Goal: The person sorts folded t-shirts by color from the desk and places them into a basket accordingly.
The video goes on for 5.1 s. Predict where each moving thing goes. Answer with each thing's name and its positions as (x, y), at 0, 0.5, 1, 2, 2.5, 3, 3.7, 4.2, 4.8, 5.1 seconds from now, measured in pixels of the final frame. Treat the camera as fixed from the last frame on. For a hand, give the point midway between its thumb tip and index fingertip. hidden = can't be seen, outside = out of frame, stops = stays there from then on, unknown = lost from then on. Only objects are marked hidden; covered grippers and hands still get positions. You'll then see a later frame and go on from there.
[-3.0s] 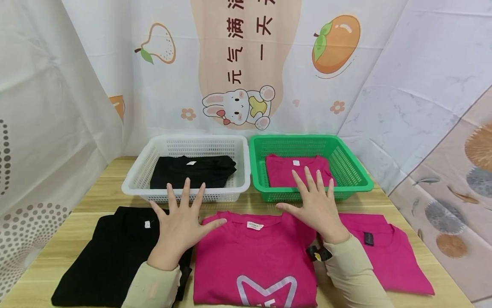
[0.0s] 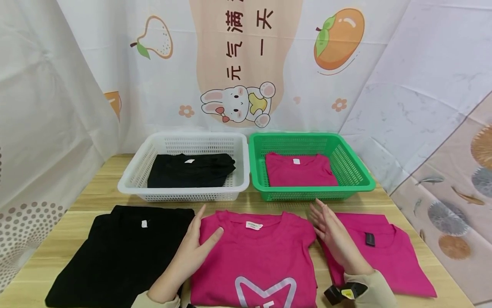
pink t-shirt with star print: (254, 259) (254, 259) (254, 259) (254, 262) (252, 260) (249, 260) (250, 258) (251, 254) (252, 238) (260, 229)
left hand: (211, 218) (203, 217) (203, 224) (210, 233) (209, 230) (211, 236) (215, 238) (212, 231) (209, 225) (212, 216)
right hand: (319, 204) (314, 209) (308, 215) (295, 226) (292, 231) (286, 244) (290, 235) (295, 226) (306, 215) (316, 205)

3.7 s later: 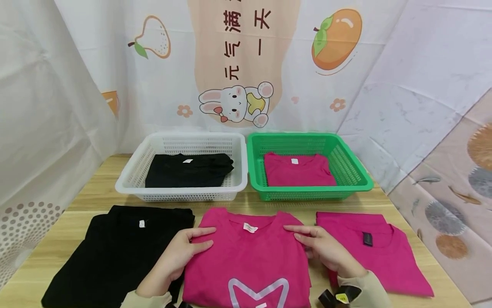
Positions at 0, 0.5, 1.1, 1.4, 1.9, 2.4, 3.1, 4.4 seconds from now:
pink t-shirt with star print: (248, 258) (249, 253) (250, 238) (257, 229) (269, 211) (279, 196) (286, 170) (300, 157)
left hand: (213, 238) (209, 231) (206, 224) (210, 216) (223, 200) (232, 186) (238, 161) (257, 156)
right hand: (288, 234) (293, 226) (304, 215) (313, 204) (322, 188) (326, 171) (330, 146) (342, 129)

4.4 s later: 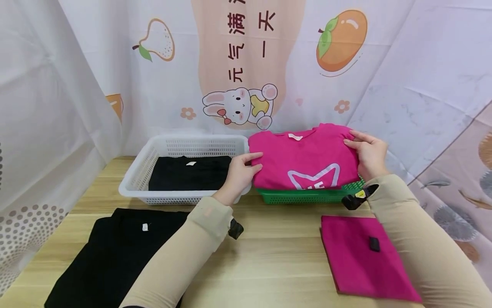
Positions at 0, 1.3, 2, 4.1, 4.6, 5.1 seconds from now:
pink t-shirt with star print: (304, 159) (300, 172) stops
plain pink t-shirt with black tag: (367, 258) (367, 258) (367, 258) (367, 258) (369, 258) (356, 259)
left hand: (261, 159) (259, 162) (261, 171) (306, 239) (308, 244) (308, 246)
right hand: (347, 132) (352, 146) (362, 158) unknown

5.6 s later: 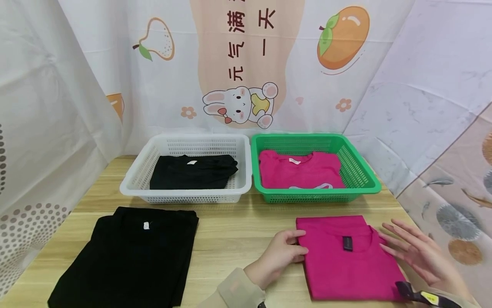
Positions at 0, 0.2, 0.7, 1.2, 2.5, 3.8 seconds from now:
plain pink t-shirt with black tag: (350, 258) (349, 259) (347, 257) (347, 260) (347, 259) (346, 193)
left hand: (307, 244) (308, 246) (307, 247) (308, 247) (315, 251) (308, 189)
right hand: (399, 230) (399, 231) (393, 234) (381, 239) (374, 248) (382, 179)

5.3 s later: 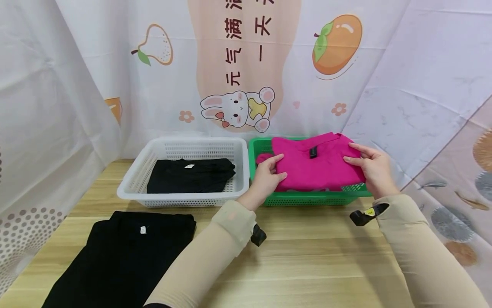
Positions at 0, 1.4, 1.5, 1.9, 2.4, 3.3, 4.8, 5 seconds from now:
plain pink t-shirt with black tag: (317, 163) (303, 176) stops
left hand: (285, 164) (271, 165) (272, 164) (275, 165) (271, 177) (253, 210) (165, 226) (153, 227)
right hand: (345, 148) (338, 153) (336, 152) (330, 149) (312, 159) (283, 187) (233, 224) (227, 231)

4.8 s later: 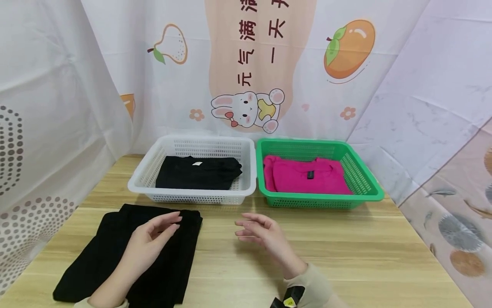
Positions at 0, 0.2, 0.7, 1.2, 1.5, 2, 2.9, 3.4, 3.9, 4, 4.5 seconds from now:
folded black t-shirt: (135, 255) (135, 255) (135, 255) (135, 255) (135, 255) (135, 255) (158, 259) (158, 250) (161, 235) (164, 229) (182, 206)
left hand: (175, 220) (162, 221) (144, 226) (128, 229) (117, 232) (98, 233) (127, 235) (123, 238) (122, 224) (125, 217) (141, 188)
right hand: (240, 222) (234, 229) (227, 236) (217, 238) (211, 239) (197, 245) (198, 251) (200, 247) (207, 227) (209, 222) (230, 184)

